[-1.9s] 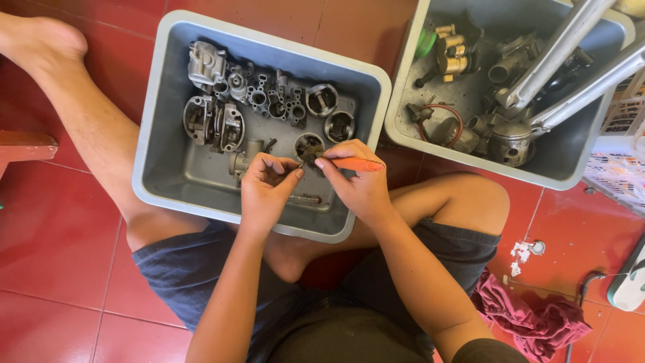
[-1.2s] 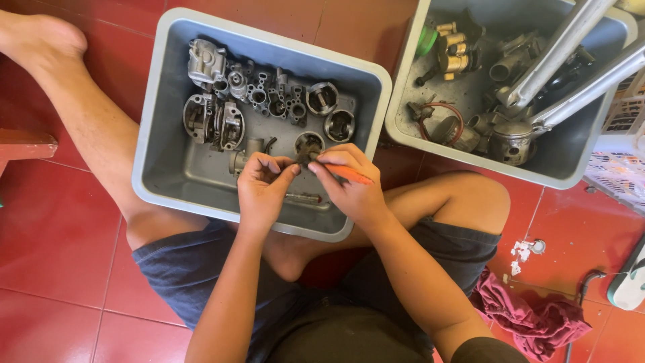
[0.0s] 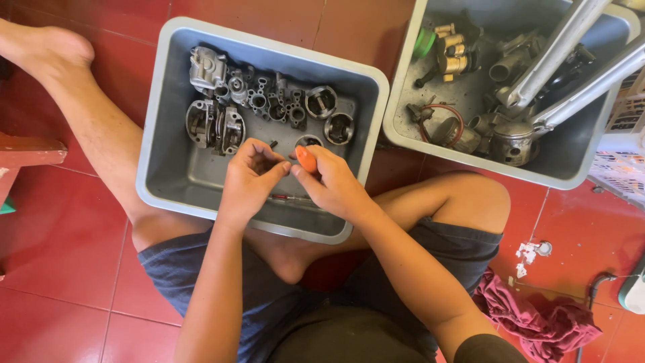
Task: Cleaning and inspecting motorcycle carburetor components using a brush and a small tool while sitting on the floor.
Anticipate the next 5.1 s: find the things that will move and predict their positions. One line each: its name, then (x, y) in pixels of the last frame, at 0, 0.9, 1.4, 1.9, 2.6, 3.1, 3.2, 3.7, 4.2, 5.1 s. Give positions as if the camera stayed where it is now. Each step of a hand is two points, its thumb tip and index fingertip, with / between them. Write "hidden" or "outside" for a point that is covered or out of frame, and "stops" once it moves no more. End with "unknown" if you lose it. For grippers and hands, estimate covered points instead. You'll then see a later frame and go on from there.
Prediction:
orange-handled brush: (305, 159) (317, 163) (283, 172) (278, 129) (288, 153) (280, 160) (279, 160) (281, 160) (281, 158) (296, 152)
gray metal carburetor body: (246, 159) (246, 159) (249, 168) (256, 160) (261, 158) (271, 160) (272, 161) (274, 163) (273, 163) (269, 156)
left hand: (287, 164)/(271, 160) (286, 174)/(267, 151) (276, 178)/(263, 168) (285, 155)/(265, 153) (276, 138)/(276, 149) (282, 141)/(278, 149) (284, 142)/(277, 150) (288, 142)/(277, 150) (292, 142)/(277, 150) (291, 140)/(272, 146)
right hand: (293, 170)/(298, 170) (302, 171)/(307, 170) (300, 175)/(310, 169) (308, 155)/(306, 147) (304, 172)/(301, 162) (297, 170)/(293, 164) (299, 170)/(294, 163) (299, 171)/(298, 166) (300, 168)/(303, 165) (306, 171)/(307, 164)

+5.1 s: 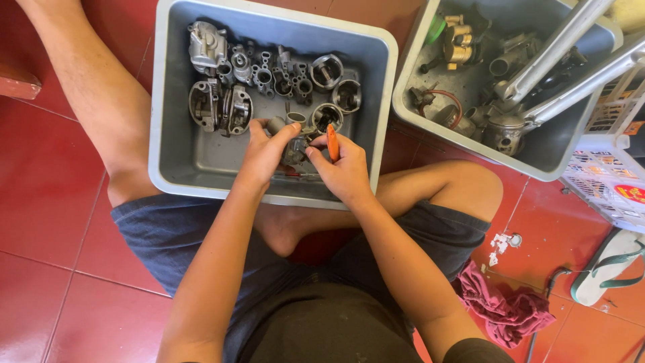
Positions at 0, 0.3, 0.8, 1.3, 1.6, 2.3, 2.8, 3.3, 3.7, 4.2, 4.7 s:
orange-handled brush: (333, 144) (328, 147) (302, 138) (297, 149) stops
gray metal carburetor body: (291, 141) (290, 140) (266, 133) (264, 135) (259, 131) (266, 127) (264, 122) stops
small screwdriver with red neck: (300, 175) (300, 175) (300, 175) (301, 182) (301, 168) (318, 158) stops
left hand: (300, 122)/(274, 124) (299, 122)/(273, 123) (236, 97)/(272, 120) (235, 103)/(263, 116) (224, 98)/(254, 110) (256, 97)/(244, 104) (259, 98)/(239, 100) (260, 100)/(238, 101) (264, 100)/(237, 101) (266, 101)/(237, 101) (273, 103)/(238, 100)
right hand: (310, 155)/(312, 148) (309, 149)/(313, 152) (314, 159)/(311, 134) (315, 183)/(318, 178) (308, 172)/(314, 168) (311, 167)/(318, 154) (306, 160)/(310, 154) (307, 160)/(310, 154) (307, 158)/(310, 155) (306, 165)/(318, 156) (307, 163)/(318, 155)

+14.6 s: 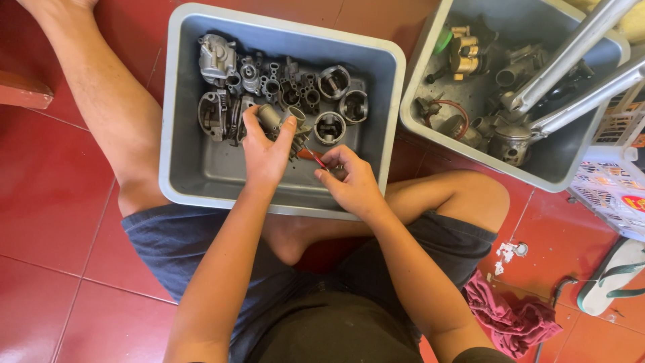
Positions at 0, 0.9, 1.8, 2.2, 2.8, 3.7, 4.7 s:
gray metal carburetor body: (284, 126) (284, 127) (286, 126) (286, 126) (286, 126) (275, 134) (248, 147)
left hand: (293, 118)/(262, 108) (292, 116)/(262, 109) (297, 121)/(263, 109) (296, 119)/(264, 109) (297, 122)/(266, 108) (268, 138)/(249, 108) (213, 131)/(219, 133)
right hand: (320, 172)/(325, 160) (321, 165)/(320, 163) (327, 164)/(317, 166) (317, 170)/(322, 164) (320, 170)/(322, 168) (321, 177)/(317, 172) (314, 182)/(314, 163)

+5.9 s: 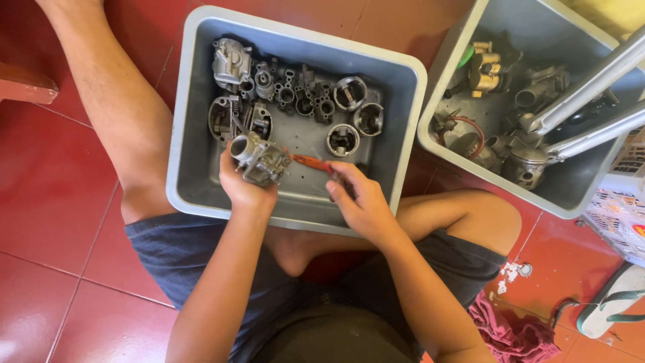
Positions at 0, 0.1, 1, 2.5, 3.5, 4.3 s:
gray metal carburetor body: (259, 159) (261, 159) (307, 181) (309, 169) (298, 162) (288, 165)
small screwdriver with red neck: (337, 177) (331, 189) (316, 223) (335, 201) (354, 183) (335, 222)
left hand: (224, 142)/(244, 141) (227, 139)/(248, 137) (314, 170)/(300, 179) (319, 161)/(292, 126) (278, 139)/(294, 136) (259, 148)/(280, 131)
right hand: (330, 184)/(326, 168) (321, 201)/(318, 180) (321, 225)/(328, 216) (315, 198)/(323, 202) (334, 185)/(333, 170) (321, 225)/(313, 223)

